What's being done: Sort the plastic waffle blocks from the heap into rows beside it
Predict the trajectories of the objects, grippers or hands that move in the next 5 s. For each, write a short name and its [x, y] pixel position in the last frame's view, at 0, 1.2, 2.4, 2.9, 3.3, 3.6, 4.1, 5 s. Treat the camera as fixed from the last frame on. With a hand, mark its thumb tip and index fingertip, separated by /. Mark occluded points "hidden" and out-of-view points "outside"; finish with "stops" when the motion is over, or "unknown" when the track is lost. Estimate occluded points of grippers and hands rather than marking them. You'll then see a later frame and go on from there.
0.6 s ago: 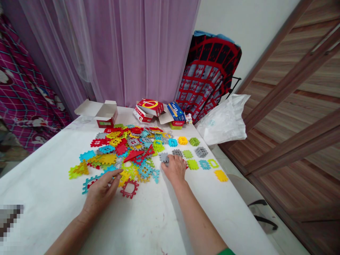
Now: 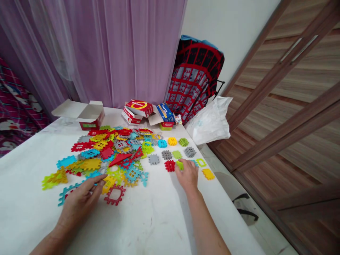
right hand: [179, 165]/[179, 161] [169, 170]/[174, 163] [166, 171]/[171, 166] stops

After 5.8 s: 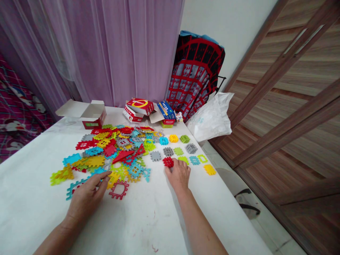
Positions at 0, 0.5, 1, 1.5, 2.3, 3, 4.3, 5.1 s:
right hand: [168, 167]/[172, 161] [172, 165]/[174, 160] [171, 175]/[166, 173] [167, 174]/[163, 174] [172, 171]/[174, 160] [168, 165]/[174, 156] stops

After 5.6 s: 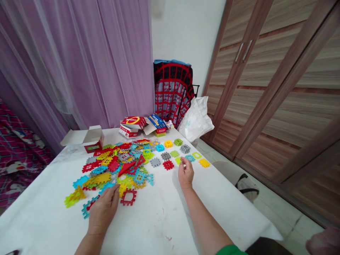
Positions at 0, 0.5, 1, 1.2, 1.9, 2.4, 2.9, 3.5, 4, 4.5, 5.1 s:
gray window waffle block: [124, 157] [124, 157] [124, 157] [124, 157] [124, 157] [124, 157] [124, 157] [124, 157] [141, 170] [145, 173] [144, 174]
left hand: [116, 190]/[118, 185] [115, 194]/[118, 188] [114, 196]/[116, 191] [114, 197]/[117, 192] [116, 198]/[118, 194] [119, 195]/[124, 191] [115, 168]/[116, 167] [122, 159]/[123, 161] [137, 169]/[137, 178] [141, 171]/[140, 180] [142, 170]/[141, 174]
right hand: [182, 164]/[180, 159] [177, 172]/[173, 170] [171, 176]/[167, 175] [171, 176]/[166, 175] [170, 178]/[165, 178] [161, 176]/[157, 176] [155, 173]/[151, 174] [155, 173]/[151, 174] [149, 178]/[152, 165] stops

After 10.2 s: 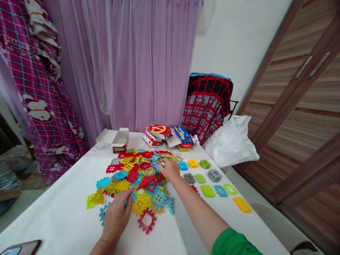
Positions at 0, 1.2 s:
gray window waffle block: [160, 161] [148, 191]
left hand: [132, 196]/[134, 190] [143, 195]/[142, 191]
right hand: [159, 165]/[162, 162] [152, 199]/[151, 184]

